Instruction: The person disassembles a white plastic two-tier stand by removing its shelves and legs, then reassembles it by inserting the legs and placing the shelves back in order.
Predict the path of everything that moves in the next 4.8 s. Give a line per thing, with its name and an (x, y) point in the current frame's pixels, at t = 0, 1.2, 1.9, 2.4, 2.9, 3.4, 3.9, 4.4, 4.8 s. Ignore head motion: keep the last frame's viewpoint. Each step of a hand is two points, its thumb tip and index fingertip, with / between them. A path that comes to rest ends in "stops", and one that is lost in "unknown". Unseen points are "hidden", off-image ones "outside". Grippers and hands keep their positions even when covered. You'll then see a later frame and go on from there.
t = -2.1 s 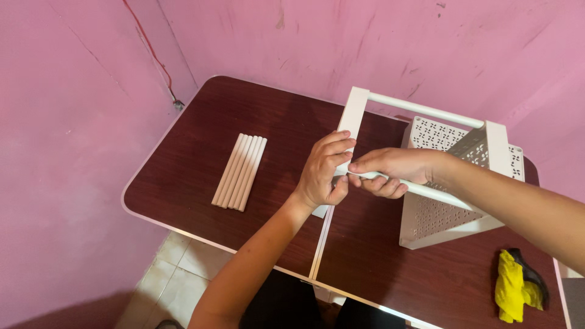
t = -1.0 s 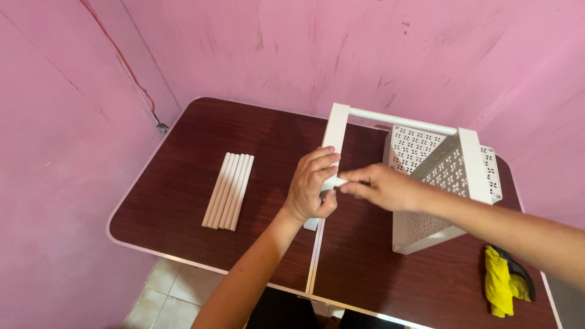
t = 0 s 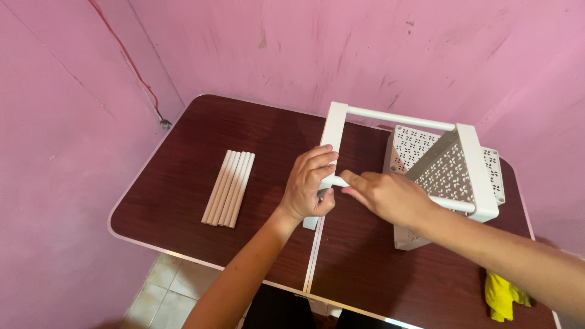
white plastic rod: (404, 194) (406, 196) (399, 194) (393, 196) (377, 186) (378, 180) (374, 172) (373, 173) (345, 156)
white perforated shelf tray: (444, 183) (444, 183) (444, 183) (459, 188) (450, 193) (441, 193) (436, 193) (435, 190) (430, 191)
left hand: (331, 185)/(334, 168) (330, 184)/(334, 167) (345, 178)/(346, 154) (458, 219)/(461, 207) (456, 214)/(443, 205) (438, 209)/(437, 199) (446, 213)/(438, 204) (447, 212)/(423, 195) (428, 184)/(401, 169)
right hand: (343, 195)/(339, 175) (349, 199)/(344, 182) (440, 229)/(446, 198) (460, 228)/(487, 200) (445, 224)/(473, 201) (443, 223)/(469, 202) (439, 221)/(466, 200) stops

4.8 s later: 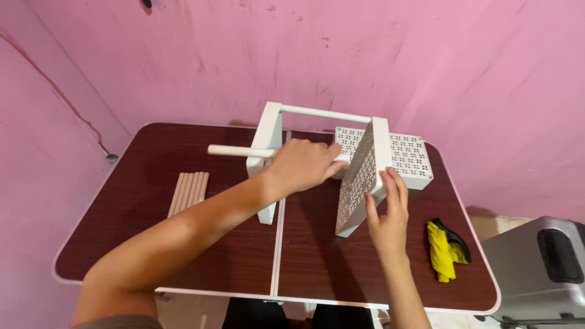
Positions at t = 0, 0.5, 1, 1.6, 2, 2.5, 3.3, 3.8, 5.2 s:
white plastic rod: (277, 154) (199, 154) (210, 221) (208, 211) (201, 215) (196, 209) (198, 208) (203, 206) hidden
left hand: (347, 166)/(326, 158) (203, 158)/(210, 145) (217, 193)/(211, 183) (217, 193)/(210, 182) (182, 227)/(169, 212) (181, 234)/(170, 220) (179, 231)/(166, 217) (208, 229)/(207, 220) (237, 144)/(239, 134)
right hand: (368, 195)/(382, 172) (361, 203)/(367, 191) (225, 268)/(217, 245) (224, 268)/(222, 242) (201, 265)/(201, 233) (197, 254)/(196, 227) (200, 256)/(199, 227) (242, 255)/(238, 238) (317, 172)/(315, 159)

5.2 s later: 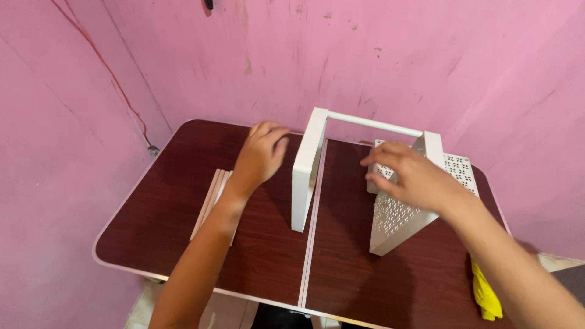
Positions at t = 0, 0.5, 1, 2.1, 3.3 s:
white plastic rod: (375, 124) (371, 127) (385, 146) (381, 148) (379, 153)
white perforated shelf tray: (308, 170) (305, 171) (306, 186) (306, 192) (301, 195)
left hand: (286, 143)/(288, 133) (323, 135)/(321, 109) (323, 156)/(322, 127) (323, 155)/(319, 125) (318, 159)/(314, 127)
right hand: (368, 179)/(365, 164) (357, 140)/(352, 115) (336, 137)/(337, 147) (330, 139)/(333, 141) (335, 152)/(323, 135)

